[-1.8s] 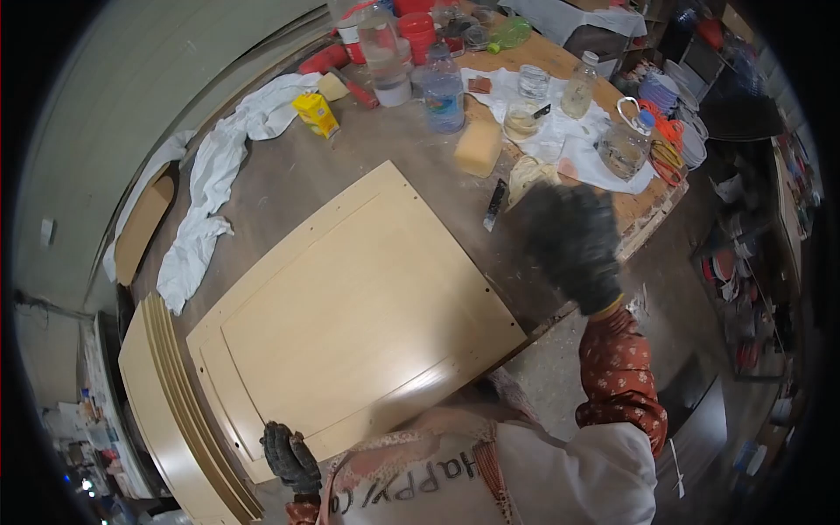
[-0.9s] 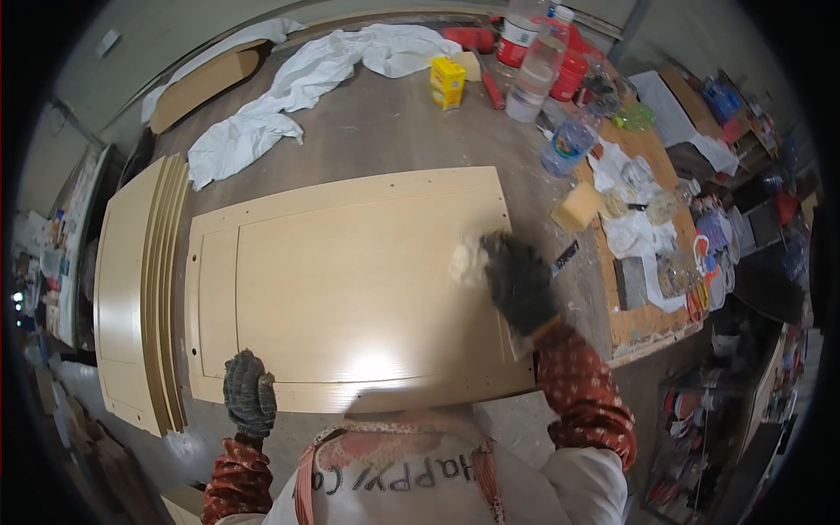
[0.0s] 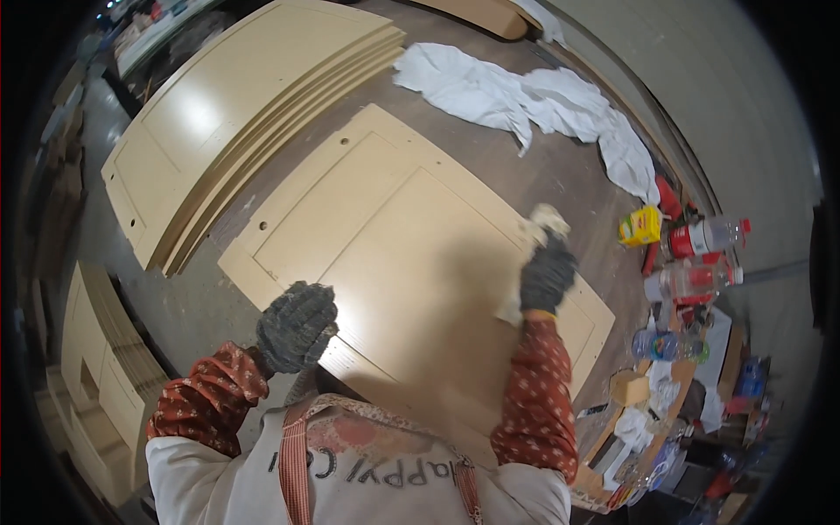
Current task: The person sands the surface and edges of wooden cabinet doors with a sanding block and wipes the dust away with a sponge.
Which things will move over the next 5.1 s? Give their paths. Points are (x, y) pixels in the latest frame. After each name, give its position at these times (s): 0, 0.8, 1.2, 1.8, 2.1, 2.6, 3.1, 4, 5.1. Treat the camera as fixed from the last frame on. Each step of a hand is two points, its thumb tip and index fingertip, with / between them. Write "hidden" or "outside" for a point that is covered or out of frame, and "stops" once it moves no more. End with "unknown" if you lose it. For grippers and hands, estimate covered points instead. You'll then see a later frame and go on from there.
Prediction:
beige wooden cabinet door: (413, 282) (413, 282) (413, 282) (413, 282) (413, 282) (413, 282) (439, 274) (452, 284) (441, 284)
cream wiping rag: (542, 230) (281, 274) (233, 282) (282, 308) (166, 281) (248, 297) (210, 278) (218, 291) (214, 288)
grey sanding block: (608, 454) (608, 454) (608, 454) (608, 454) (611, 446) (545, 336) (382, 168) (375, 140) (372, 126)
left hand: (326, 328)/(332, 313) (333, 343)/(339, 330) (277, 348)/(270, 334) (272, 303)/(290, 283) (204, 288)/(213, 267) (240, 271)/(247, 244) (266, 282)/(267, 249) (280, 280)/(267, 260) (274, 279)/(262, 258)
right hand: (539, 243)/(550, 230) (310, 274)/(289, 257) (241, 287)/(243, 279) (601, 436)/(616, 439) (598, 446)/(616, 446) (580, 347)/(537, 310) (404, 168)/(414, 139) (383, 164)/(385, 126) (383, 152)/(375, 118)

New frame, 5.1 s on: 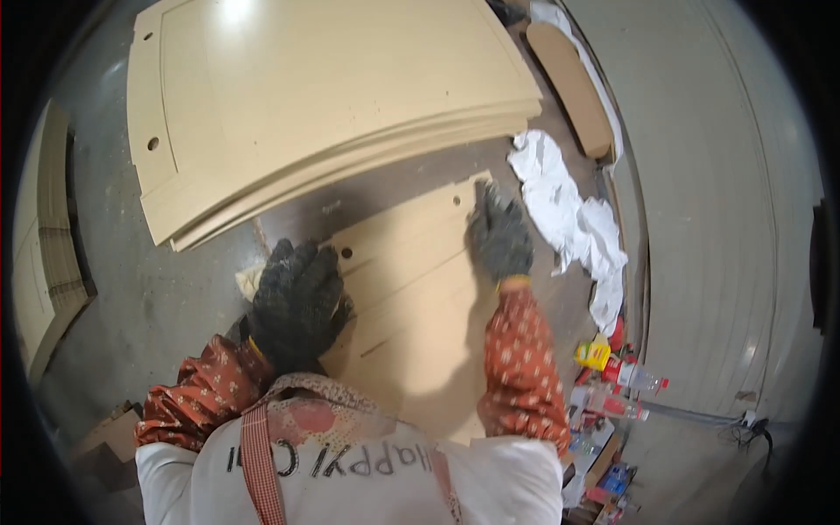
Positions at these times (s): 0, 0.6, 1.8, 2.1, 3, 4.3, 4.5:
beige wooden cabinet door: (427, 328) (426, 322) (420, 321) (435, 332) (445, 336) (450, 345) (453, 343)
cream wiping rag: (251, 280) (247, 279) (232, 317) (247, 312) (252, 309) (259, 310) (262, 309)
grey sanding block: (488, 203) (491, 201) (466, 212) (449, 216) (381, 245) (379, 241) (363, 254)
left hand: (336, 304)/(336, 280) (331, 300)/(333, 278) (302, 354)/(311, 336) (317, 359)/(337, 337) (316, 350)/(336, 333) (330, 355)/(344, 327) (328, 355)/(340, 327)
right hand: (472, 221)/(483, 186) (476, 211)/(492, 183) (444, 228)/(467, 195) (431, 247)/(445, 213) (380, 278)/(397, 231) (368, 287)/(374, 238) (359, 289)/(385, 233)

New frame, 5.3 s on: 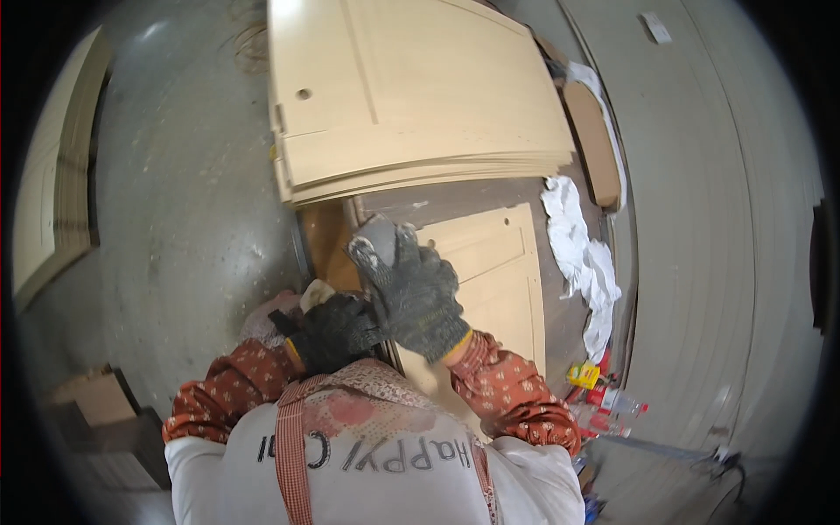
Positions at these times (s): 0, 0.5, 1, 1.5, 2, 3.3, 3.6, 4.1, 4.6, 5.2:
beige wooden cabinet door: (472, 328) (453, 324) (446, 340) (459, 353) (459, 353) (459, 353) (459, 353) (459, 353) (449, 343) (464, 352)
cream wiping rag: (316, 294) (302, 227) (472, 184) (542, 221) (554, 222) stops
grey sanding block: (377, 243) (504, 213) (540, 287) (531, 362) (539, 399) (442, 502) (429, 482) (403, 414) (338, 303) (348, 263)
left hand: (371, 335)/(382, 317) (365, 285)/(402, 263) (478, 254)/(511, 252) (551, 234)/(585, 225) (464, 274)/(492, 261) (420, 361)/(448, 363) (400, 389)/(438, 389) (455, 320)/(483, 316) (430, 250)/(429, 230) (430, 260)/(426, 240)
right hand: (376, 283)/(360, 238) (489, 224)/(500, 201) (523, 289)/(541, 277) (516, 369)/(534, 364) (533, 398)/(541, 395) (423, 493)/(450, 498) (415, 473)/(435, 481) (377, 422)/(414, 423) (323, 317)/(354, 297) (335, 277)/(377, 257)

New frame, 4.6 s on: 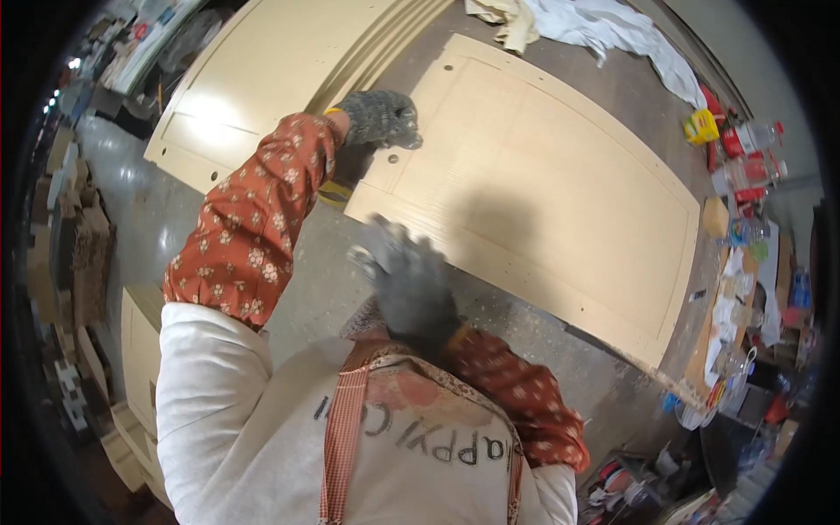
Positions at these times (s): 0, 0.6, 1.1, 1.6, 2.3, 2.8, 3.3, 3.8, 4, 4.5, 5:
beige wooden cabinet door: (545, 197) (562, 194) (548, 191) (547, 190) (558, 207) (573, 221) (573, 221) (573, 221) (573, 221) (572, 238) (566, 249)
grey sanding block: (377, 247) (355, 214) (479, 213) (505, 117) (525, 213) (707, 320) (714, 281) (687, 343) (688, 339) (691, 291) (684, 239)
left hand: (419, 141)/(401, 130) (428, 148)/(414, 138) (424, 149)/(412, 137) (422, 152)/(407, 140) (406, 145)/(396, 133) (549, 314)/(570, 282) (539, 311)/(562, 290) (597, 337)/(618, 328) (591, 342)/(614, 333) (569, 371)/(598, 355) (569, 360)/(589, 343)
right hand: (378, 267)/(381, 232) (358, 232)/(368, 190) (478, 244)/(478, 200) (498, 156)/(505, 129) (514, 230)/(514, 196) (695, 317)/(716, 305) (704, 282)/(711, 269) (669, 362)/(685, 338) (667, 353)/(685, 330) (679, 311)/(689, 281) (681, 261)/(682, 236)

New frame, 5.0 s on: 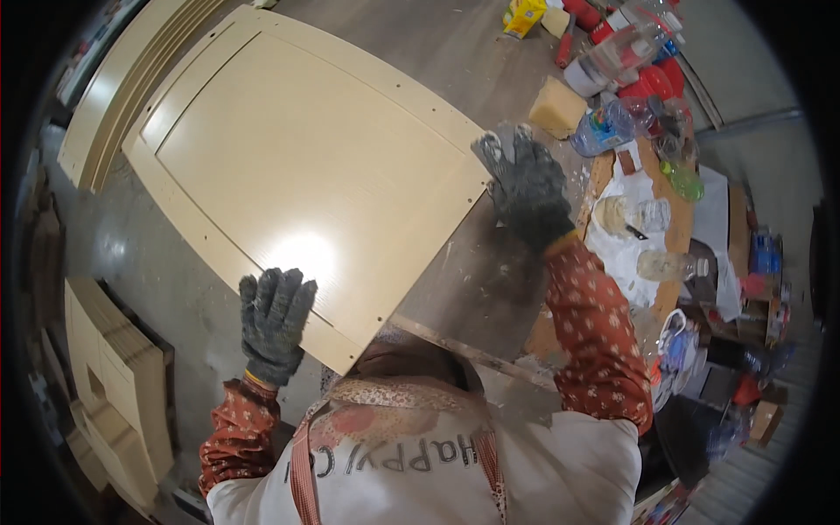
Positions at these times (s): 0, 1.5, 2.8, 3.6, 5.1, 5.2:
beige wooden cabinet door: (295, 177) (326, 154) stops
grey sanding block: (500, 148) (370, 312) (383, 358) (383, 304) (543, 204) (562, 238)
left hand: (298, 305)/(309, 282) (293, 292)/(292, 261) (292, 280)/(299, 240) (298, 282)/(298, 246) (397, 316)/(414, 280) (410, 319)/(434, 289)
right hand: (504, 182)/(493, 144) (379, 323)/(364, 290) (384, 394)/(363, 360) (388, 336)/(381, 304) (492, 229)/(521, 182) (455, 226)/(473, 175)

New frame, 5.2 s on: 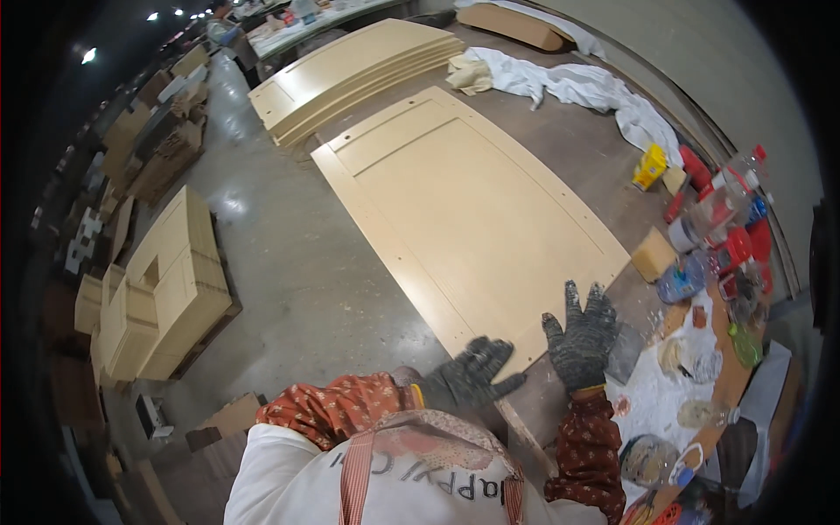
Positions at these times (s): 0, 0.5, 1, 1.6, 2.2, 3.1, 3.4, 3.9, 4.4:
cream wiping rag: (469, 74) (469, 74) (460, 88) (593, 276) (616, 255) (463, 107) (408, 100) (325, 158) (320, 168)
crumpled white cloth: (514, 75) (514, 75) (514, 75) (555, 167) (469, 84) stops
left hand: (478, 382)/(509, 367) (478, 131)/(477, 106) (472, 79)/(467, 74) (578, 301)/(596, 292) (596, 287)/(611, 287) (474, 128)/(484, 119) (424, 128)/(427, 109) (326, 194)/(331, 173) (345, 199)/(347, 184)
right hand: (546, 320)/(573, 285) (547, 303)/(573, 284) (564, 307)/(586, 293) (589, 326)/(614, 315) (590, 324)/(618, 312) (576, 331)/(596, 323) (579, 334)/(598, 328) (592, 336)/(611, 330) (599, 334)/(617, 328)

